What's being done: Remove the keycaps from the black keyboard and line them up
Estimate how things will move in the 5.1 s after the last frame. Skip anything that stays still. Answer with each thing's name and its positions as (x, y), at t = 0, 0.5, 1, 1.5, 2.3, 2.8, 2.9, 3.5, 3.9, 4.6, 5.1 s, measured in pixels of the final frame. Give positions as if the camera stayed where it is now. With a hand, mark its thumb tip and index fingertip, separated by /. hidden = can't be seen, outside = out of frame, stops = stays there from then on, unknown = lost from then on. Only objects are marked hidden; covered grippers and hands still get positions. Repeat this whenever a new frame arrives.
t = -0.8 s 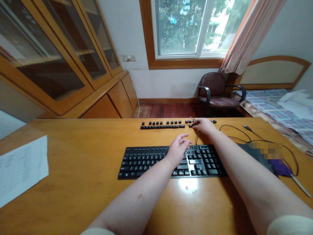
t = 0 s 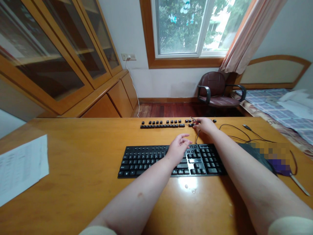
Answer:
keycap puller with black handle: (195, 121) (196, 122) (202, 128) (210, 138) (200, 146) (207, 141) (209, 140) (208, 145) (210, 145) (214, 145) (208, 146)
black keycap: hidden hidden hidden hidden hidden hidden hidden (192, 147) (192, 146) (194, 143) (200, 146)
left hand: (189, 141)/(189, 136) (190, 141)/(190, 137) (190, 143)/(192, 141) (198, 155)/(196, 147) (198, 154)/(195, 152) (198, 152)/(195, 150) (198, 150)/(196, 147) (193, 147)/(195, 141) (195, 144)/(195, 141) (193, 142)/(190, 140) (198, 148)/(195, 138)

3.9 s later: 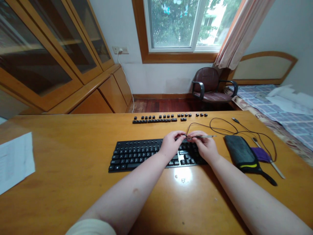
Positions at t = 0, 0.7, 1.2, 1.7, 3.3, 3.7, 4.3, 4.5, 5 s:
keycap puller with black handle: (199, 137) (202, 137) (197, 138) (193, 115) (203, 134) (225, 126) (231, 125) (239, 124) (253, 143)
black keycap: (180, 138) (183, 134) (188, 138) (190, 118) stops
black keyboard USB cable: (236, 132) (236, 132) (236, 132) (236, 132) (236, 132) (223, 128) (231, 124) (237, 123) (260, 136)
left hand: (185, 137)/(186, 134) (184, 134)/(180, 133) (187, 140)/(186, 131) (179, 131)/(180, 130) (191, 151)/(190, 143) (190, 151)/(189, 146) stops
right hand: (194, 138)/(191, 138) (198, 138)/(195, 140) (188, 142)/(188, 140) (191, 121)/(191, 118) (200, 136)/(201, 140) (218, 131)/(222, 129) (228, 129)/(229, 126) (239, 127)/(237, 123) (247, 145)/(246, 145)

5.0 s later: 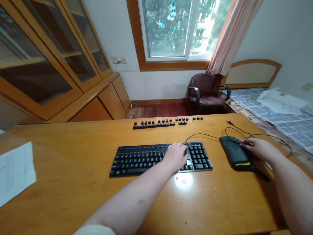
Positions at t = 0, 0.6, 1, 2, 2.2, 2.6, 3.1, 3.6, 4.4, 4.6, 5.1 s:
keycap puller with black handle: (247, 143) (203, 135) (198, 138) (194, 144) (195, 142) (194, 143) (194, 142) (204, 138) (208, 142) (211, 140) (213, 139)
black keycap: hidden hidden hidden hidden hidden hidden hidden (190, 144) (194, 149) (201, 149) (203, 153)
left hand: (189, 155)/(188, 149) (186, 150)/(185, 145) (195, 152)/(191, 146) (191, 151)/(191, 148) (193, 150)/(192, 147) (192, 150)/(192, 148) (193, 149)/(192, 147) (195, 148)/(192, 141) (202, 150)/(202, 145) (201, 148)/(205, 146) (201, 150)/(200, 150)
right hand: (241, 145)/(241, 145) (199, 138)/(196, 136) (195, 141)/(194, 140) (192, 149)/(190, 149) (193, 145)/(192, 146) (192, 146)/(191, 148) (192, 145)/(192, 147) (200, 140)/(198, 141) (204, 144)/(202, 147) (207, 145)/(204, 146) (210, 143)/(208, 145)

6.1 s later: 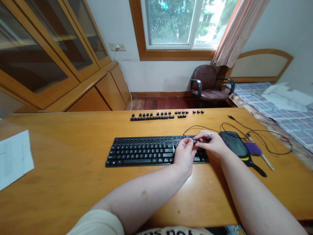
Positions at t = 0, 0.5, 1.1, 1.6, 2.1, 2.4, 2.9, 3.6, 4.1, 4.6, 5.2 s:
keycap puller with black handle: (209, 138) (214, 136) (224, 122) (223, 109) (214, 111) (213, 111) (206, 112) (203, 113) (197, 113) (195, 113) (204, 108)
black keycap: (195, 142) (200, 136) (210, 121) (219, 112) (211, 115) (210, 115) (201, 116) (199, 116) (193, 116) stops
left hand: (192, 139)/(191, 141) (196, 143)/(194, 143) (228, 191)/(229, 191) (226, 184)/(226, 186) stops
right hand: (195, 145)/(194, 140) (199, 139)/(200, 135) (210, 123)/(210, 119) (219, 114)/(219, 113) (212, 117)/(212, 116) (211, 117)/(211, 115) (202, 118)/(202, 117) (200, 117)/(201, 115) (194, 117)/(194, 115) (193, 117)/(193, 115) (201, 112)/(199, 112)

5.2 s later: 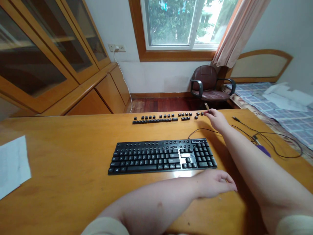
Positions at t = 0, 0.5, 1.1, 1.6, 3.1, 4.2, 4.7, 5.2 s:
keycap puller with black handle: (209, 110) (212, 133) (203, 133) (203, 140) (205, 138) (212, 136) (216, 133) (228, 132)
left hand: (237, 190)/(237, 192) (200, 145)/(198, 138) (201, 149)/(197, 143) (201, 148)/(198, 144) (200, 147)/(199, 143) (203, 143)/(203, 139) (206, 147)/(203, 140) (200, 140)/(199, 135)
right hand: (205, 114)/(203, 115) (207, 137)/(204, 133) (201, 136)/(199, 137) (201, 144)/(200, 144) (203, 141)/(202, 141) (208, 138)/(205, 140) (213, 135)/(210, 137) (222, 134)/(219, 134)

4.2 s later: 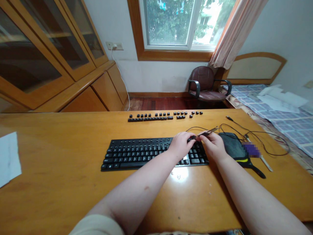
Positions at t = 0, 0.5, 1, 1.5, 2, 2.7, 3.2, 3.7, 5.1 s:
keycap puller with black handle: (204, 134) (209, 131) (219, 129) (207, 136) (202, 114) (198, 114) (197, 114) (199, 113) (196, 143)
black keycap: (192, 138) (192, 139) (191, 134) (195, 135) (197, 117) (194, 116) stops
left hand: (196, 141)/(196, 137) (198, 144)/(196, 138) (193, 137)/(192, 133) (192, 138)/(193, 131) (192, 139)/(195, 136) (192, 139)/(196, 137) (192, 139)/(196, 137) (192, 139)/(196, 137) (196, 150)/(194, 146)
right hand: (200, 136)/(198, 138) (205, 132)/(202, 135) (214, 131)/(211, 132) (196, 139)/(195, 135) (199, 118)/(199, 117) (195, 118)/(195, 117) (194, 118)/(195, 116) (195, 116)/(197, 115) (196, 146)/(196, 148)

